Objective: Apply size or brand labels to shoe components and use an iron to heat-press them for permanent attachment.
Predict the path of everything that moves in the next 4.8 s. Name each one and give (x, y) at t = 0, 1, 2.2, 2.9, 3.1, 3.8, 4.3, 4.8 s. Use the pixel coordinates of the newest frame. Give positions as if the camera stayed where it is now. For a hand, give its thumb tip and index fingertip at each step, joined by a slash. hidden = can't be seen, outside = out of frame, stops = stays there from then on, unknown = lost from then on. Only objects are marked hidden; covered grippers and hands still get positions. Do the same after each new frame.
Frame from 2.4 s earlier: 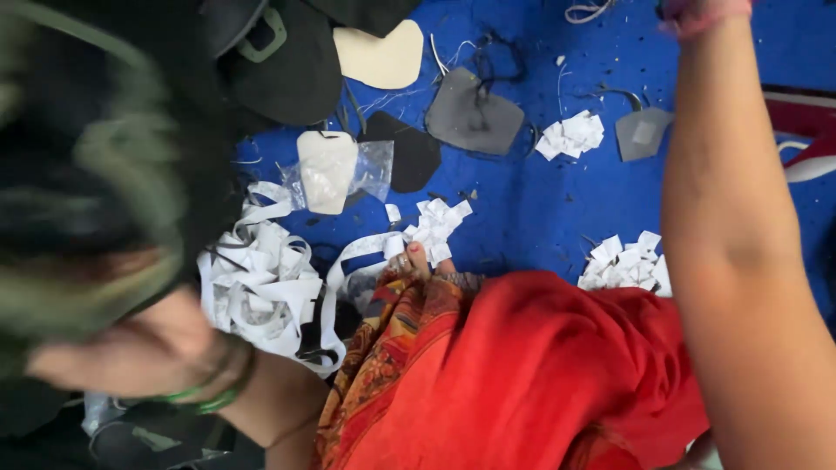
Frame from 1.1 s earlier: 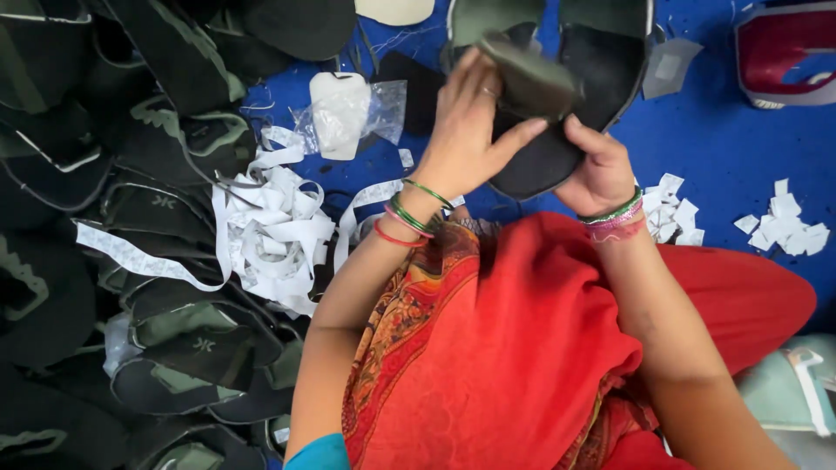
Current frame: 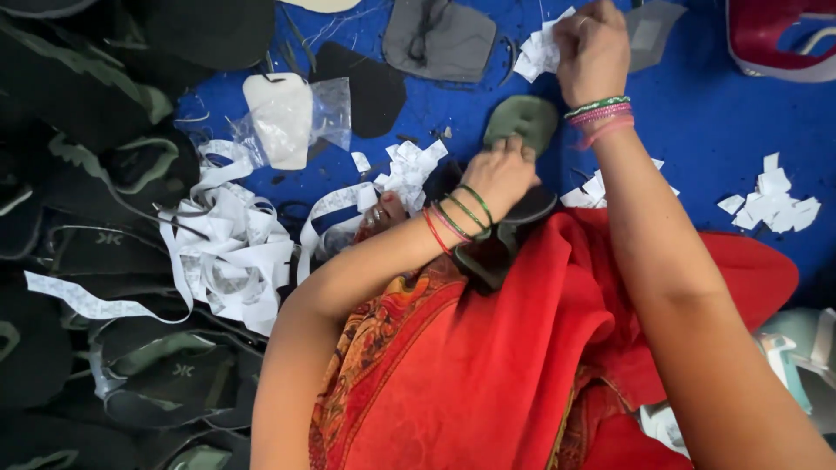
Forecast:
pink and white electric iron: (781, 34) (781, 34) (685, 87) (571, 116) (630, 106) (598, 124) (630, 131) (591, 109)
black and green shoe upper: (512, 189) (492, 184) (495, 188) (481, 174) (491, 165) (484, 172) (485, 175) (480, 162)
small white label: hidden (548, 139) (532, 124) (534, 106) (534, 106) (534, 106) (534, 106) hidden
left hand: (534, 174)/(524, 156) (508, 177)/(507, 161) (504, 164)/(521, 121) (532, 210)/(520, 161) (533, 219)/(516, 161) (529, 211)/(518, 164) (534, 210)/(516, 176) (535, 179)/(509, 105)
right hand: (573, 44)/(563, 28) (552, 136)/(556, 135) (713, 74)/(757, 21) (560, 125)/(609, 81) (612, 110)/(675, 72) (560, 153)/(597, 106) (577, 163)/(617, 112) (546, 119)/(587, 63)

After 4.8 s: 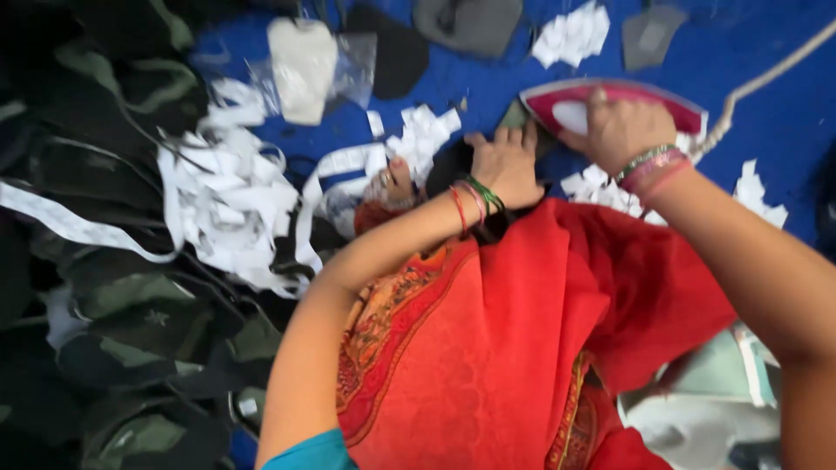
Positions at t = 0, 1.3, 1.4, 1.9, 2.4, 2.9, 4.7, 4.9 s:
pink and white electric iron: (614, 115) (832, 48) (819, 41) outside outside hidden (640, 129) (628, 149)
black and green shoe upper: hidden hidden outside (605, 65) (514, 237) (506, 218) (518, 205) (520, 205)
small white label: hidden hidden hidden hidden hidden (434, 150) (548, 136) (549, 133)
right hand: (560, 132)/(601, 86) (786, 64)/outside (752, 88)/(816, 79) (658, 62)/(638, 23) (587, 172)/(581, 170) (515, 212)/(518, 193) (623, 158)/(669, 117) (575, 161)/(626, 152)

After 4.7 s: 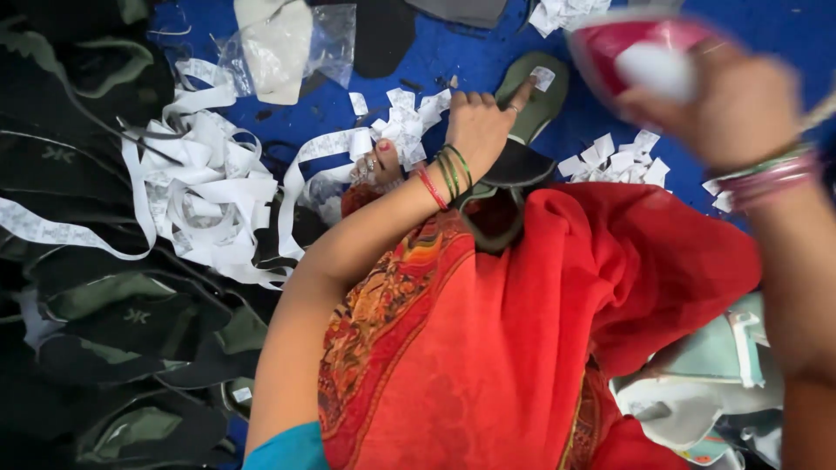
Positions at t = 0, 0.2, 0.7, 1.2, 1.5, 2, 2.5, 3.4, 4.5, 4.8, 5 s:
pink and white electric iron: (647, 65) (631, 90) (626, 105) (620, 73) (648, 94) outside outside outside hidden hidden hidden
black and green shoe upper: (509, 159) (512, 160) (508, 157) (511, 159) (510, 164) (516, 195) hidden hidden hidden hidden hidden
black and green shoe upper: hidden hidden hidden hidden hidden hidden hidden (633, 80) (526, 186) stops
left hand: (496, 112)/(533, 75) (505, 109)/(535, 71) (542, 194)/(536, 150) (542, 195)/(533, 153) (560, 193)/(537, 93) (528, 143)/(511, 132) outside (591, 145)/(596, 128) (527, 151)/(513, 125) (538, 196)/(547, 148) (531, 205)/(549, 141)
right hand: (626, 100)/(681, 48) (572, 107)/(630, 94) (561, 135)/(611, 101) (562, 96)/(623, 69) (589, 126)/(644, 90) outside (824, 24)/outside (694, 102)/(655, 57) (504, 243)/(501, 213) (526, 246)/(515, 230) (654, 188)/(657, 183)

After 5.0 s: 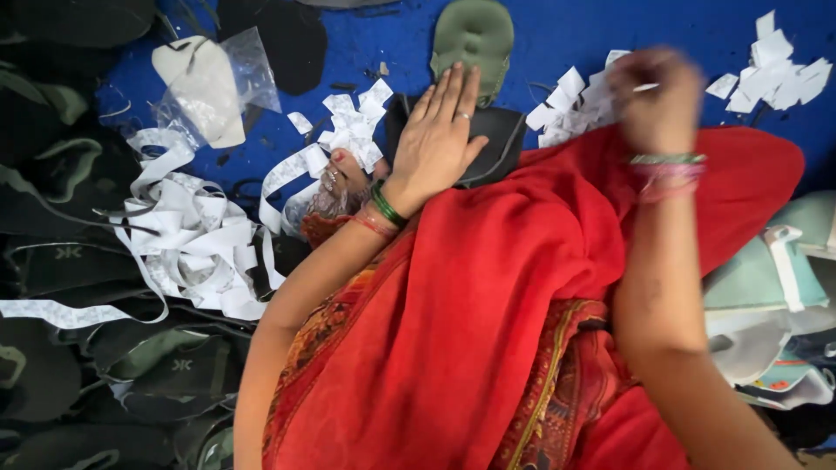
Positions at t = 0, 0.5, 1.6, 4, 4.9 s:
black and green shoe upper: (464, 117) (463, 117) (474, 106) (459, 94) (465, 86)
left hand: (484, 140)/(472, 66) (492, 130)/(475, 50) (496, 135)/(495, 84) (490, 67)/(463, 5) (500, 105)/(497, 55)
right hand: (619, 77)/(619, 70) (665, 57)/(667, 45) (751, 44)/(763, 24) outside (505, 11)/outside

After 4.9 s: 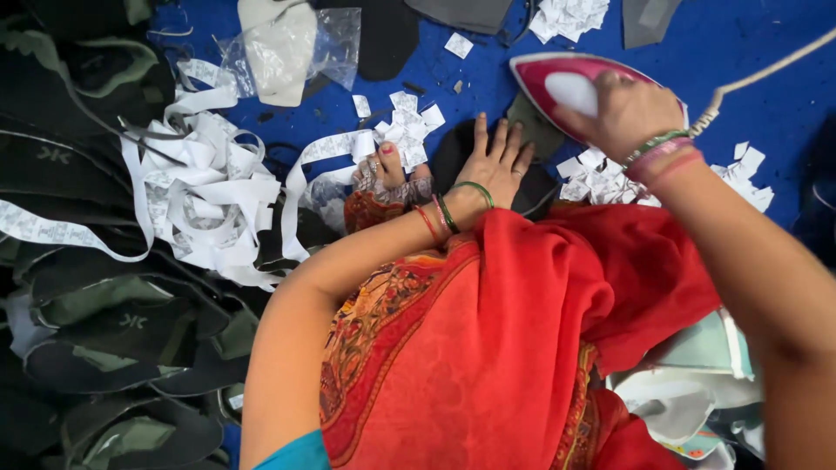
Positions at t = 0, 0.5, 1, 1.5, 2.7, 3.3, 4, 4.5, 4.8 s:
pink and white electric iron: (590, 95) (629, 76) (734, 100) (790, 43) outside stops
black and green shoe upper: (503, 157) (507, 156) (535, 146) (530, 147) (537, 156) (535, 146) hidden hidden hidden
left hand: (523, 181)/(532, 141) (527, 174)/(534, 133) (623, 157)/(615, 118) (557, 183)/(560, 171) (564, 149)/(559, 137) (583, 162)/(588, 127) unknown
right hand: (559, 112)/(609, 88) (614, 73)/(664, 53) (751, 102)/(741, 127) (734, 78)/(811, 69) (597, 181)/(602, 149) (596, 163)/(600, 156) (610, 229)/(615, 200) (735, 227)/(737, 125) (627, 39)/(578, 33)

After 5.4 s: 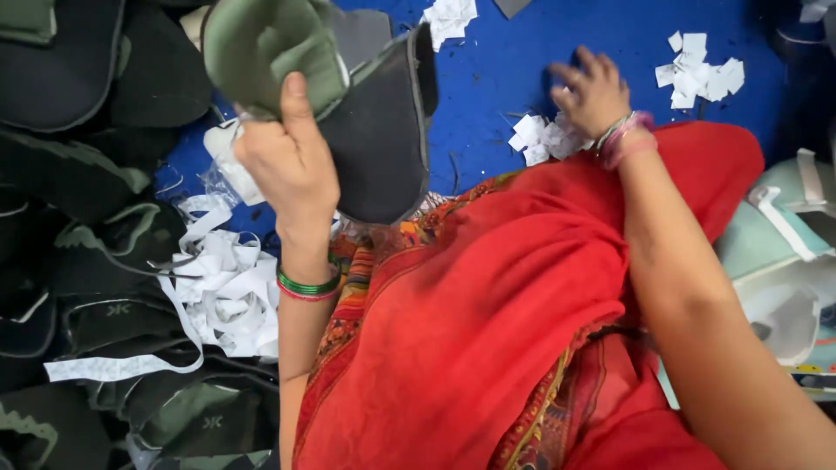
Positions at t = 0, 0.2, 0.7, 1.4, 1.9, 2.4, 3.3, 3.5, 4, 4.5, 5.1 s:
black and green shoe upper: (342, 111) (377, 116) (453, 162) (455, 144) (458, 152) (465, 144) (436, 152) (433, 154) (432, 147) (444, 146) (444, 150)
small white label: hidden hidden hidden hidden hidden hidden (458, 83) (450, 87) (439, 77) (451, 74) (456, 77)
left hand: (288, 76)/(291, 79) (319, 71)/(304, 60) (429, 114)/(408, 97) (484, 163)/(462, 111) (483, 164)/(465, 114) (489, 166)/(476, 119) (466, 136)/(440, 93) (467, 134)/(437, 92) (462, 131)/(430, 86) (472, 127)/(441, 82) (493, 174)/(467, 121)
right hand: (553, 96)/(553, 67) (532, 153)/(527, 117) (549, 175)/(532, 149) (603, 109)/(595, 102) (744, 46)/(746, 38) (760, 18)/(762, 10) (465, 74)/(459, 68) (458, 78)/(447, 78) outside unknown

